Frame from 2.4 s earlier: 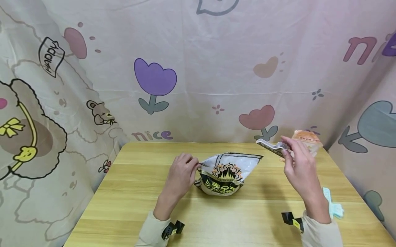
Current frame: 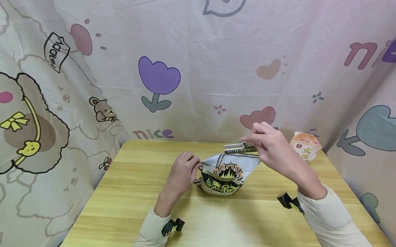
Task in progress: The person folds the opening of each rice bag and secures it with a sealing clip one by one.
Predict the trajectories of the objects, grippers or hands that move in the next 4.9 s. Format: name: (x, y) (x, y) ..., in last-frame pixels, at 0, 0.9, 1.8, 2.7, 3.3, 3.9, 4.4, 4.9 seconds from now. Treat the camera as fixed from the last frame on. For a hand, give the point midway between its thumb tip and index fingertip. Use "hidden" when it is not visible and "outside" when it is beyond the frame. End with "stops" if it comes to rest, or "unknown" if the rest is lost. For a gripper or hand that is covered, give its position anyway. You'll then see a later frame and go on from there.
gray sealing clip: (242, 149) (229, 155) (215, 160) (211, 163) stops
right hand: (244, 142) (229, 147) (221, 152) (213, 157) (210, 157) (209, 158) (205, 158) (203, 158)

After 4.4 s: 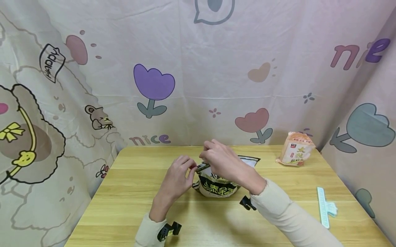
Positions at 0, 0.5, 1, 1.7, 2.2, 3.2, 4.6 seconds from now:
white and black rice bag: (218, 180) (218, 180) (222, 178) (222, 178) (225, 177) (223, 174) (202, 165)
gray sealing clip: (205, 166) (205, 166) (209, 162) (220, 158) (224, 156) (217, 153) (191, 144)
left hand: (191, 171) (192, 171) (197, 165) (215, 159) (224, 159) (215, 157) (189, 147)
right hand: (202, 161) (199, 161) (216, 156) (240, 157) (244, 158) (238, 153) (209, 141)

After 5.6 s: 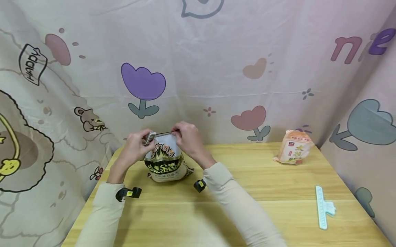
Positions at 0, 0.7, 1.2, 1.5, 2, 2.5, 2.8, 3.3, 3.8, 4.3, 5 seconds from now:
white and black rice bag: (165, 159) (155, 156) stops
gray sealing clip: (150, 139) (138, 136) (138, 136) (138, 137) (138, 138) (135, 144) stops
left hand: (149, 140) (138, 137) (137, 138) (138, 136) (140, 134) (156, 137) (170, 142) (200, 150) (228, 150) (258, 147) (286, 141)
right hand: (167, 132) (155, 130) (155, 131) (154, 132) (157, 134) (179, 140) (197, 143) (236, 149) (269, 152) (297, 149) (310, 143)

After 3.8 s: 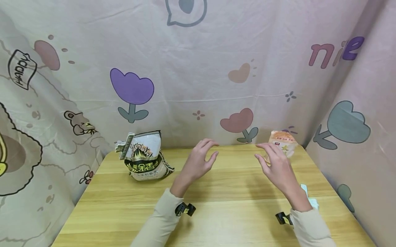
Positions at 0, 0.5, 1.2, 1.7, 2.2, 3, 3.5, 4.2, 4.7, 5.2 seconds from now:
small orange rice bag: (282, 145) (282, 145) (282, 145) (282, 145) (282, 147) (276, 152) (264, 156) (248, 162) (233, 167) (220, 171)
left hand: (215, 150) (243, 147) (269, 140) (277, 138) (277, 135) (270, 140) (258, 144) (240, 151) (226, 156) (211, 160)
right hand: (254, 151) (280, 148) (292, 142) (291, 138) (288, 136) (280, 142) (269, 146) (251, 152) (236, 157) (221, 161)

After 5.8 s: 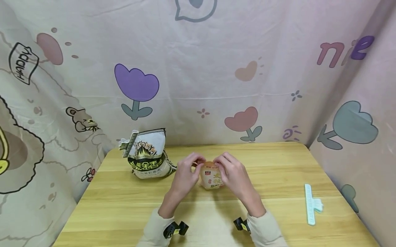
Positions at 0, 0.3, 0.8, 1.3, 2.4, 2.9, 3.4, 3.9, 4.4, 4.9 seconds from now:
small orange rice bag: (212, 175) (207, 178) (202, 178) (203, 179) (209, 179) stops
left hand: (201, 164) (196, 167) (191, 168) (192, 168) (206, 168) stops
right hand: (211, 165) (207, 167) (202, 167) (203, 167) (214, 170) (213, 172) (214, 171) (210, 170) (211, 171) (214, 173)

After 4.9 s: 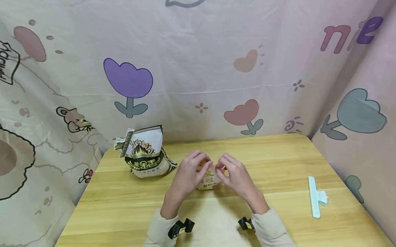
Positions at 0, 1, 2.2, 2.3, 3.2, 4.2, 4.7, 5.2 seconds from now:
left hand: (207, 165) (205, 166) (203, 165) (203, 165) (202, 163) (200, 162) stops

